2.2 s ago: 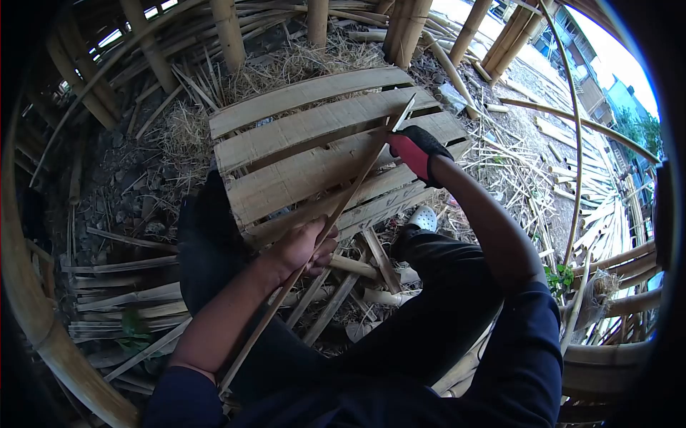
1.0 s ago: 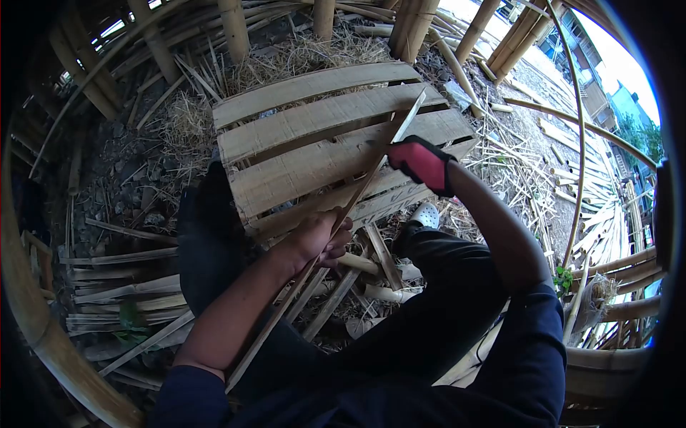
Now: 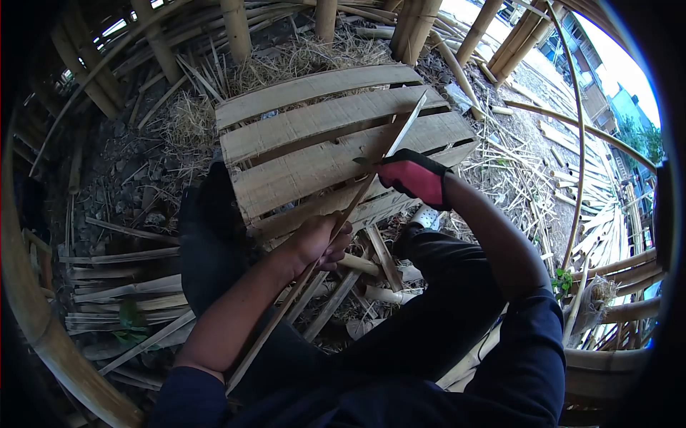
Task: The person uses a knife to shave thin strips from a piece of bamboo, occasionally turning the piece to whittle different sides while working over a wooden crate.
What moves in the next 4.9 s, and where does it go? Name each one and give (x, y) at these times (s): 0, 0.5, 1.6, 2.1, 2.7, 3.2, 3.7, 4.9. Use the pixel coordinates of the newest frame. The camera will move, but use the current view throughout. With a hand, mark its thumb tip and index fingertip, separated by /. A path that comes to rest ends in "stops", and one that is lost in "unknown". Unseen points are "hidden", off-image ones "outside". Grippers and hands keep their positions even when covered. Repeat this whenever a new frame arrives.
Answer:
long split bamboo strip: (339, 225) (338, 175) (374, 158) (320, 90) outside (343, 50) (340, 178) (344, 192)
small knife: (372, 163) (411, 89) (442, 92) (435, 83) (467, 80) (463, 78) (438, 107) (357, 165)
left hand: (344, 209)/(346, 231) (363, 117)/(360, 152) (404, 118)/(386, 150) (385, 19)/(361, 48) unknown
right hand: (377, 166)/(394, 186) (414, 100)/(410, 124) (442, 107)/(436, 119) (432, 99)/(431, 110) (473, 87)/(456, 73) (461, 83)/(464, 77) (440, 110)/(440, 100) (375, 174)/(377, 175)

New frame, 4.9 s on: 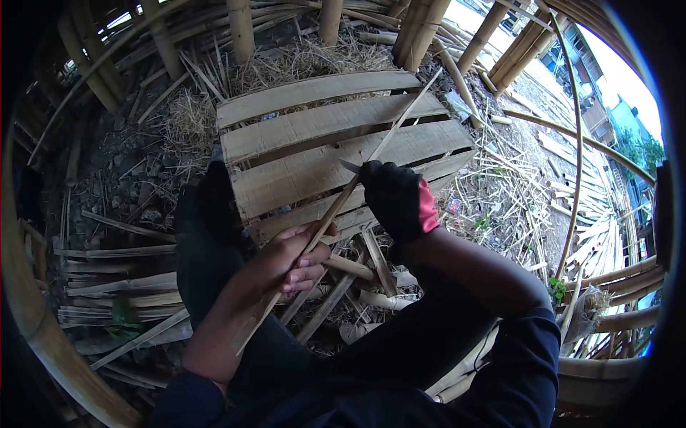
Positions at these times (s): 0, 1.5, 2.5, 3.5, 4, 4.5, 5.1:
small knife: (357, 170) (391, 131) (391, 130) (386, 129) (388, 129) (389, 129) (398, 140)
left hand: (320, 231)/(335, 237) (322, 238)/(334, 243) (318, 232)/(333, 237) (315, 237)/(330, 241) (320, 237)/(333, 243) (310, 235)/(326, 238) (304, 229)/(319, 236)
right hand: (375, 179)/(377, 181) (395, 145)/(392, 152) (400, 138)/(401, 140) (393, 140)/(390, 146) (390, 136)/(389, 142) (396, 138)/(397, 138) (396, 153)/(409, 141)

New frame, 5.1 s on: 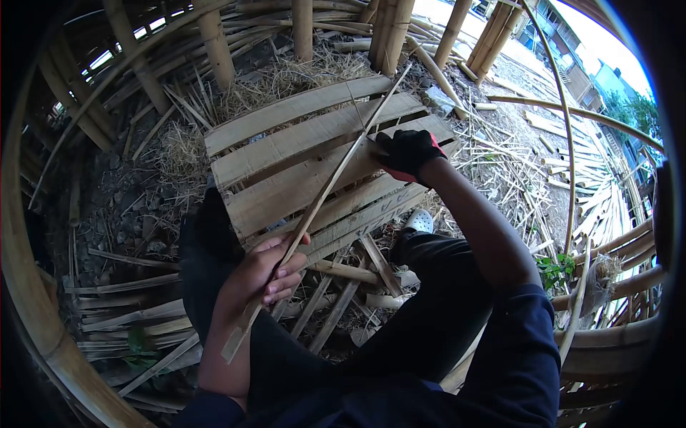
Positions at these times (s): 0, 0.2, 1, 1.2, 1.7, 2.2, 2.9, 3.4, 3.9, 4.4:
long split bamboo strip: (323, 198) (322, 198) (318, 203) (321, 194) (322, 201) (318, 200) (314, 198) (310, 201) (314, 202) (307, 210)
small knife: (376, 143) (378, 142) (383, 147) (383, 147) (383, 147) (376, 148) (371, 126) (338, 180) (328, 189) (319, 198)
right hand: (375, 156)/(387, 142) (371, 154)/(394, 132) (362, 104)/(367, 121) (408, 88)/(406, 102) (420, 95)/(436, 117) (374, 152)/(389, 148) (376, 141)/(378, 134) (347, 188)/(350, 180) (342, 167)/(360, 196) (321, 175)/(341, 200)

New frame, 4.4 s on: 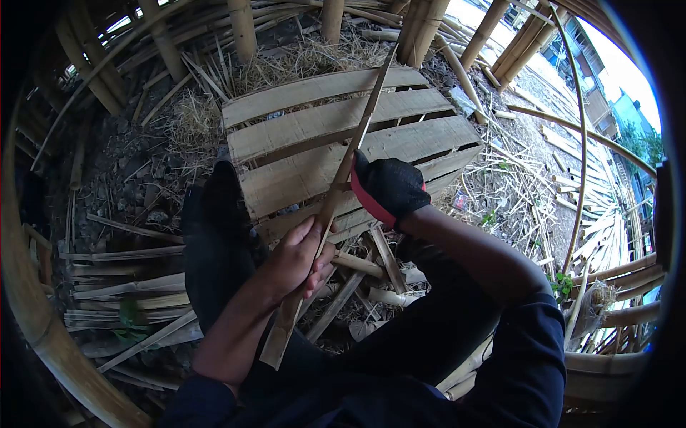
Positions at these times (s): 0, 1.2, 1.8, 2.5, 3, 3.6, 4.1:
long split bamboo strip: (334, 198) (368, 198) (345, 194) (356, 198) (389, 210) (349, 199) (367, 203)
small knife: (346, 186) (424, 122) (360, 163) (385, 135) (465, 115) (351, 192) (399, 131)
left hand: (321, 223)/(336, 232) (338, 242)/(353, 255) (332, 234)/(345, 240) (335, 243)/(347, 255) (346, 261)/(360, 276) (333, 236)/(348, 242) (346, 248)/(359, 257)
right hand: (352, 162)/(367, 191) (432, 111)/(436, 134) (374, 135)/(387, 168) (398, 113)/(406, 141) (483, 109)/(482, 125) (361, 160)/(379, 194) (414, 112)/(421, 134)

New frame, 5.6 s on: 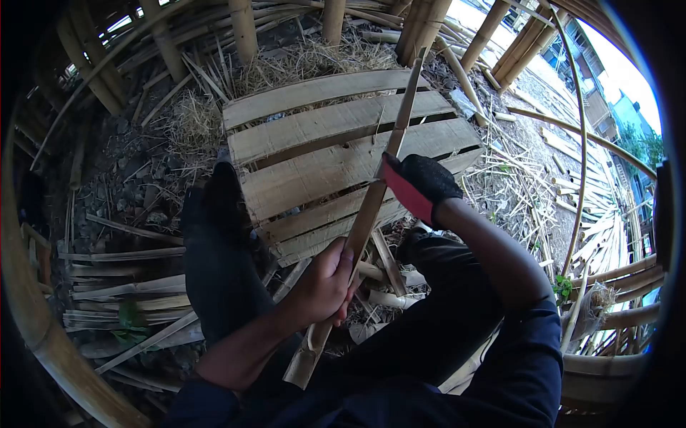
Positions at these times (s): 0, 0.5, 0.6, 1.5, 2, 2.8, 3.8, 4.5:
long split bamboo strip: (370, 208) (359, 205) (362, 207) (365, 208) (369, 205) (368, 200) (339, 191) (314, 192)
small knife: (378, 181) (364, 176) (377, 155) (392, 131) (404, 135) (433, 91) (431, 121) (373, 141)
left hand: (352, 249)/(362, 261) (344, 242)/(349, 256) (347, 249)/(352, 264) (344, 250)/(357, 261) (342, 250)/(355, 261) (342, 246)/(354, 257) (319, 232)/(333, 242) (303, 224)/(318, 232)
right hand: (387, 157)/(404, 183) (380, 150)/(388, 173) (393, 134)/(400, 157) (399, 132)/(398, 155) (405, 150)/(405, 157) (432, 103)/(425, 109) (430, 123)/(435, 130) (383, 135)/(380, 128)

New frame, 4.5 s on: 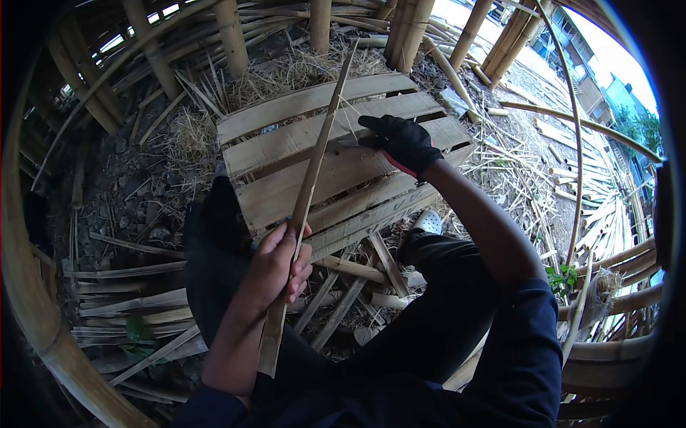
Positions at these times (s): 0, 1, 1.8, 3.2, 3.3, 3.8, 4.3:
small knife: (361, 146) (355, 146) (399, 94) (418, 80) (418, 79) (416, 80) (382, 105)
right hand: (371, 140)/(368, 133) (362, 145)/(364, 143) (401, 105)/(401, 110) (420, 92)/(421, 87) (421, 90)/(422, 86) (414, 93)/(413, 87) (388, 111)/(377, 117)

